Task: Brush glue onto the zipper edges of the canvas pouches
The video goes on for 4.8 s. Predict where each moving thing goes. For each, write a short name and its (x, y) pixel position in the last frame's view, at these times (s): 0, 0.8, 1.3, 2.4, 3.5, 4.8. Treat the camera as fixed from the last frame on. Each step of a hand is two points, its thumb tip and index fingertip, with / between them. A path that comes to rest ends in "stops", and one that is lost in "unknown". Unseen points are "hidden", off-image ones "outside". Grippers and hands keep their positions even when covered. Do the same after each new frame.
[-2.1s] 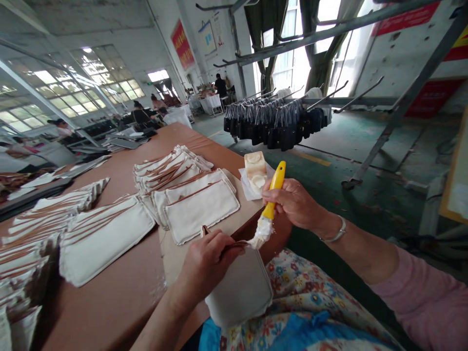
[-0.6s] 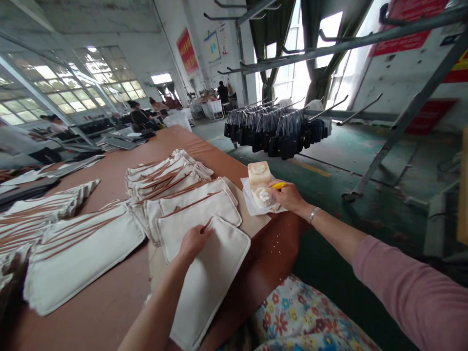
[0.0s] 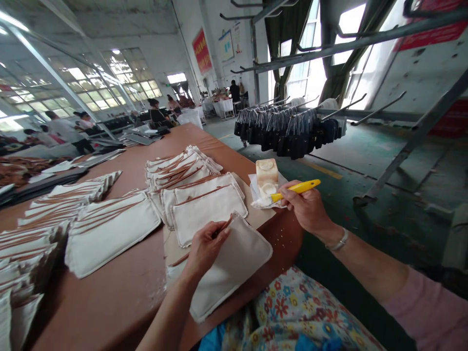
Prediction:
yellow-handled glue brush: (284, 195) (284, 202) (267, 226) (268, 218) (305, 218) (289, 208)
cream canvas pouch with brown trim: (228, 265) (237, 276) (232, 286) (107, 245) stops
cream canvas pouch with brown trim: (209, 210) (209, 210) (209, 210) (211, 210) (222, 210) (256, 281)
left hand: (231, 229)/(232, 226) (243, 258)/(245, 254) (223, 272)/(223, 270) (223, 191)/(220, 190) (234, 197)/(231, 195) (256, 245)/(255, 244)
right hand: (282, 192)/(279, 194) (279, 194)/(277, 200) (265, 208)/(266, 214) (269, 206)/(269, 212) (310, 206)/(307, 213) (288, 197)/(289, 208)

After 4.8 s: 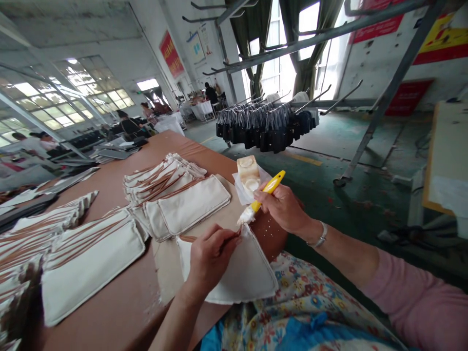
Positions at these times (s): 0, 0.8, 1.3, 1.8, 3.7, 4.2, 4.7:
yellow-handled glue brush: (261, 199) (301, 176) (272, 200) (253, 198) hidden (262, 195) (257, 176)
cream canvas pouch with brown trim: (235, 270) (186, 254) (212, 265) (232, 272) (167, 290) (99, 272) (99, 272)
cream canvas pouch with brown trim: (194, 205) (194, 205) (194, 205) (194, 205) (194, 205) (194, 205) (199, 186)
left hand: (237, 239)/(238, 238) (122, 199)/(166, 219) unknown
right hand: (258, 190)/(261, 200) (301, 164)/(305, 173) (270, 192)/(274, 197) (250, 191)/(253, 197) unknown

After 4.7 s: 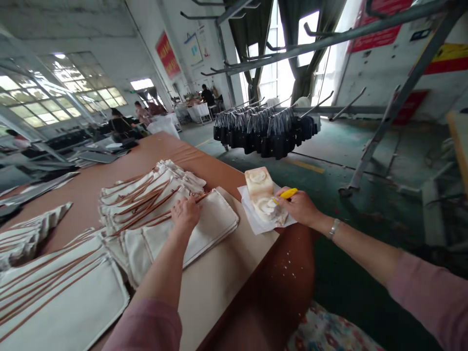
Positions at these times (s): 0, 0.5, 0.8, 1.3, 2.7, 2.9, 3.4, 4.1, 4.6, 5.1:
yellow-handled glue brush: (279, 199) (282, 207) (284, 213) (295, 200) (306, 265) (332, 250) (371, 312) (422, 264) (309, 285) (262, 288)
cream canvas pouch with brown trim: (205, 226) (207, 247) (224, 310) (224, 299) outside outside outside outside outside outside
left hand: (201, 205)/(197, 202) (192, 245)/(191, 241) (203, 284)/(204, 280) (219, 259)/(219, 257) (261, 326)/(264, 313) outside/(269, 334) outside outside (231, 305)/(226, 320) outside/(248, 346)
right hand: (277, 198)/(276, 200) (278, 209)/(274, 210) (281, 214)/(277, 216) (293, 196)/(290, 198) (303, 262)/(300, 264) (326, 241)/(320, 246) (348, 283)/(349, 290) (417, 242)/(443, 271) (304, 267)/(309, 273) (256, 277)/(261, 282)

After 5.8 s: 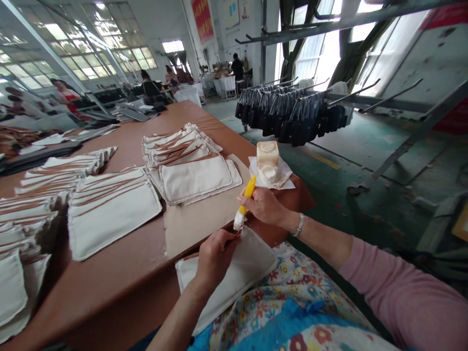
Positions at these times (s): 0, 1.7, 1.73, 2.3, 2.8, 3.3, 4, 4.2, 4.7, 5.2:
yellow-handled glue brush: (245, 203) (279, 191) (281, 192) (309, 196) (328, 203) (317, 196) (324, 201) (323, 202) (337, 177) (357, 180)
cream canvas pouch with brown trim: (235, 275) (108, 224) stops
cream canvas pouch with brown trim: (196, 178) (196, 178) (196, 178) (205, 178) (207, 183) (209, 198) (211, 224) (213, 216) (233, 217) (252, 240)
left hand: (236, 240)/(236, 241) (206, 161)/(205, 159) (207, 161)/(206, 158) (199, 167)/(196, 167) (209, 183)/(210, 185) unknown
right hand: (243, 196)/(246, 203) (278, 181)/(279, 188) (280, 182)/(281, 190) (309, 186)/(308, 192) (326, 192)/(325, 197) (316, 187)/(316, 192) (321, 191)/(321, 194) (320, 189)/(320, 195) (337, 163)/(337, 173) (346, 166)/(342, 178)

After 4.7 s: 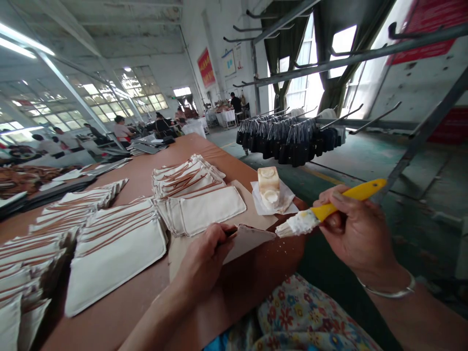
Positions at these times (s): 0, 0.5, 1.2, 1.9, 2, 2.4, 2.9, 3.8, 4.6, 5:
yellow-handled glue brush: (329, 209) (341, 216) (323, 202) (313, 210) (348, 187) (345, 197) (284, 218) (281, 214) (273, 229) (282, 223)
cream canvas pouch with brown trim: (240, 250) (259, 273) (258, 288) (240, 274) (251, 224) (220, 279) (233, 275) (242, 290) (243, 297) (236, 285)
left hand: (231, 242)/(225, 249) (249, 246)/(251, 254) (259, 264)/(258, 261) (257, 244)/(250, 245) (259, 222)/(252, 225) (169, 262)/(175, 257) (237, 230)/(232, 228) (255, 251)/(255, 247) (250, 262)/(248, 260) (216, 269)/(214, 272)
right hand: (327, 196)/(329, 205) (329, 203)/(329, 214) (309, 195)/(306, 204) (307, 195)/(308, 205) (349, 174)/(351, 187) (348, 188)/(349, 193) (282, 208)/(287, 214) (274, 206)/(276, 215) (269, 219)/(274, 226) (280, 214)/(281, 218)

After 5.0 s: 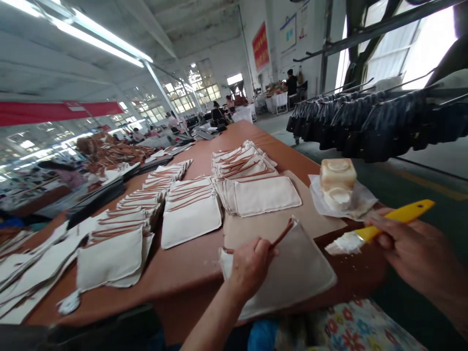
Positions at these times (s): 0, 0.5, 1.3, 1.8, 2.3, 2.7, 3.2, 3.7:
yellow-handled glue brush: (377, 229) (364, 225) (396, 229) (446, 256) (441, 262) (378, 186) (363, 192) (396, 200)
cream canvas pouch with brown trim: (287, 273) (189, 222) stops
cream canvas pouch with brown trim: (267, 195) (267, 195) (277, 216) (280, 223) (271, 232) (266, 224) (269, 231) (292, 256)
left hand: (274, 252)/(270, 254) (221, 186)/(219, 180) (283, 194)/(279, 194) (270, 212)/(267, 212) (272, 217)/(268, 219) (270, 203)/(269, 202) (275, 208)/(276, 207) (303, 225)/(296, 231)
right hand: (374, 216)/(376, 222) (361, 214)/(362, 217) (401, 214)/(396, 223) (450, 238)/(442, 246) (443, 243)/(437, 251) (380, 182)/(376, 186) (359, 193)/(354, 194) (391, 196)/(382, 199)

